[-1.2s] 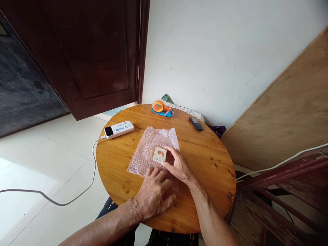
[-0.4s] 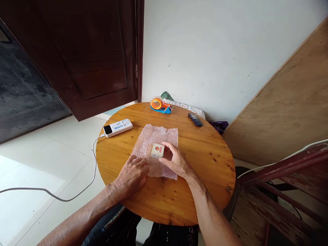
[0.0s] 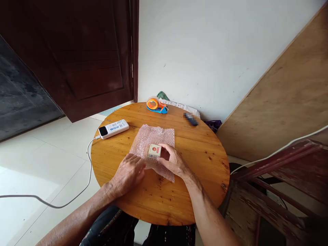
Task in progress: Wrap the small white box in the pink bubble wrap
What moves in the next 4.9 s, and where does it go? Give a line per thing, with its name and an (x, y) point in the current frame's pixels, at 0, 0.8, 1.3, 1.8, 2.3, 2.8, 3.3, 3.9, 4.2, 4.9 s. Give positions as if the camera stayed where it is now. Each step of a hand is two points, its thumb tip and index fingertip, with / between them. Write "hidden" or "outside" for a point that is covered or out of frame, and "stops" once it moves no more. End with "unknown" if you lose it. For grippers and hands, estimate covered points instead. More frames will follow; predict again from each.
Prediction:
small white box with red label: (154, 151) (155, 152) (158, 152) (158, 154) (157, 157) (157, 157) (159, 158) (154, 157) (151, 157) hidden
pink bubble wrap sheet: (153, 150) (157, 141) (157, 142) (157, 144) (159, 148) (160, 149) (157, 148) (154, 145) (155, 146) (157, 143)
left hand: (140, 166)/(142, 170) (149, 145)/(150, 145) (153, 150)/(153, 151) (155, 151)/(153, 154) (152, 153)/(154, 152) (150, 146)/(153, 144) (156, 164)/(161, 161) (157, 165)/(162, 162) (140, 153)/(141, 146) (139, 150)/(136, 152)
right hand: (159, 158)/(157, 147) (161, 156)/(162, 153) (163, 153)/(164, 155) (164, 151)/(164, 154) (163, 153)/(165, 154) (162, 152)/(163, 150) (163, 150)/(163, 151) (165, 156)/(158, 156) (156, 161)/(151, 157) (152, 159)/(153, 161)

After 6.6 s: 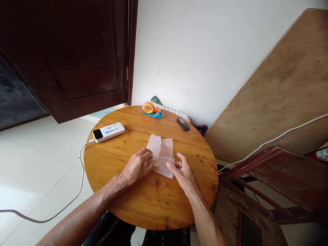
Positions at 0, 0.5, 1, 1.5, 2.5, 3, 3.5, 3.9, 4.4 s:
pink bubble wrap sheet: (160, 155) (160, 155) (158, 153) (157, 151) stops
left hand: (153, 160)/(152, 162) (153, 160)/(152, 162) (151, 163)/(156, 163) (156, 163)/(158, 162) (154, 162)/(154, 156) (154, 164)/(155, 151) (154, 164)/(156, 149) (155, 165)/(160, 158) (155, 164)/(159, 158)
right hand: (167, 161)/(175, 152) (168, 161)/(175, 153) (163, 160)/(170, 150) (161, 158)/(163, 148) (161, 166)/(156, 145) (162, 157)/(161, 146) (163, 157)/(159, 145) (161, 155)/(158, 145) (160, 145)/(163, 142)

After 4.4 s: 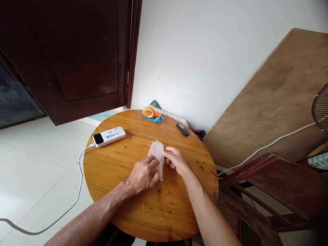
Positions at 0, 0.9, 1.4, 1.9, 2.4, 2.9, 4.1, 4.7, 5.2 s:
pink bubble wrap sheet: (157, 156) (157, 152) (157, 163) (154, 174) (155, 168) stops
left hand: (157, 171)/(160, 165) (155, 169)/(159, 164) (155, 167)/(150, 149) (153, 178)/(155, 168) (156, 169)/(153, 163) (156, 167)/(151, 147) (153, 162)/(151, 149) (153, 161)/(152, 161) (151, 161)/(151, 161)
right hand: (161, 151)/(164, 147) (159, 150)/(158, 149) (161, 163)/(160, 165) (161, 180)/(156, 172) (159, 165)/(156, 163) (160, 156)/(156, 156) (159, 158)/(154, 161) (159, 169)/(154, 162) (161, 172)/(158, 165)

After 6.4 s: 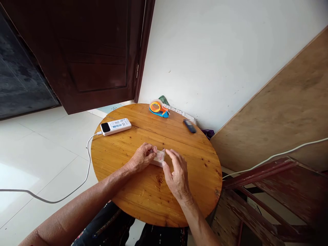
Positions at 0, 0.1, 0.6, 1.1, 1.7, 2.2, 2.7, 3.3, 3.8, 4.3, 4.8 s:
left hand: (154, 153)/(155, 154) (154, 153)/(155, 154) (156, 153)/(157, 145) (153, 153)/(156, 142) (153, 152)/(152, 142) (151, 151)/(151, 146) (154, 159)/(157, 155) (155, 161)/(156, 154) (156, 161)/(158, 153) (156, 161)/(159, 157) (157, 160)/(159, 157)
right hand: (165, 161)/(164, 149) (165, 159)/(164, 148) (157, 161)/(154, 156) (158, 168)/(155, 157) (168, 168)/(166, 161) (168, 167)/(167, 160) unknown

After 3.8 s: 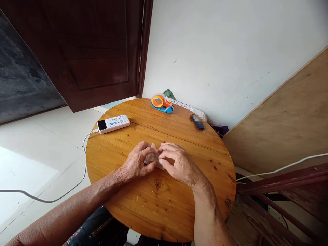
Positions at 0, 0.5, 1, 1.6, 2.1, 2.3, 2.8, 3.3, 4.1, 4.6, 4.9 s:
small white box with red label: (153, 159) (157, 160) (157, 160) (155, 157) (156, 157) (156, 160) (158, 161) (153, 172) (154, 168) (155, 165) (158, 168)
left hand: (154, 162)/(157, 153) (154, 162)/(158, 157) (155, 161)/(158, 157) (144, 151)/(149, 148) (147, 154)/(151, 152) (149, 156)/(151, 154) (155, 161)/(151, 157) (155, 160)/(156, 155) (158, 148)/(160, 144) (162, 142)/(162, 137) (154, 136)/(155, 131)
right hand: (162, 157)/(160, 163) (160, 150)/(160, 153) (156, 149)/(157, 144) (168, 152)/(166, 149) (159, 162)/(158, 157) (159, 155)/(159, 157) (167, 140)/(165, 143) (175, 135)/(174, 137) (170, 139)/(170, 144) (165, 141)/(168, 147) (176, 135)/(174, 140)

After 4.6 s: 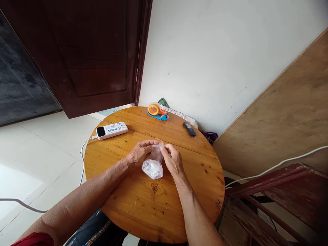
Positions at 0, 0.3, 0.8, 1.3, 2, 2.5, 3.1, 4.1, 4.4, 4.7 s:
small white box with red label: (152, 169) (155, 172) (153, 168) (153, 168) (153, 168) (153, 168) (153, 168) (195, 164) (203, 167) (203, 167)
pink bubble wrap sheet: (153, 163) (156, 161) (154, 161) (154, 155) (156, 158) (150, 159) (150, 168) stops
left hand: (158, 148)/(158, 143) (150, 142)/(151, 137) (155, 146)/(151, 140) unknown
right hand: (161, 146)/(163, 152) (170, 141)/(169, 146) (165, 143)/(161, 145) (171, 143)/(172, 145) (168, 151)/(169, 145) (169, 151)/(169, 144) (171, 151)/(174, 144) (192, 164)/(192, 154) (181, 168)/(180, 158) (160, 176)/(154, 166)

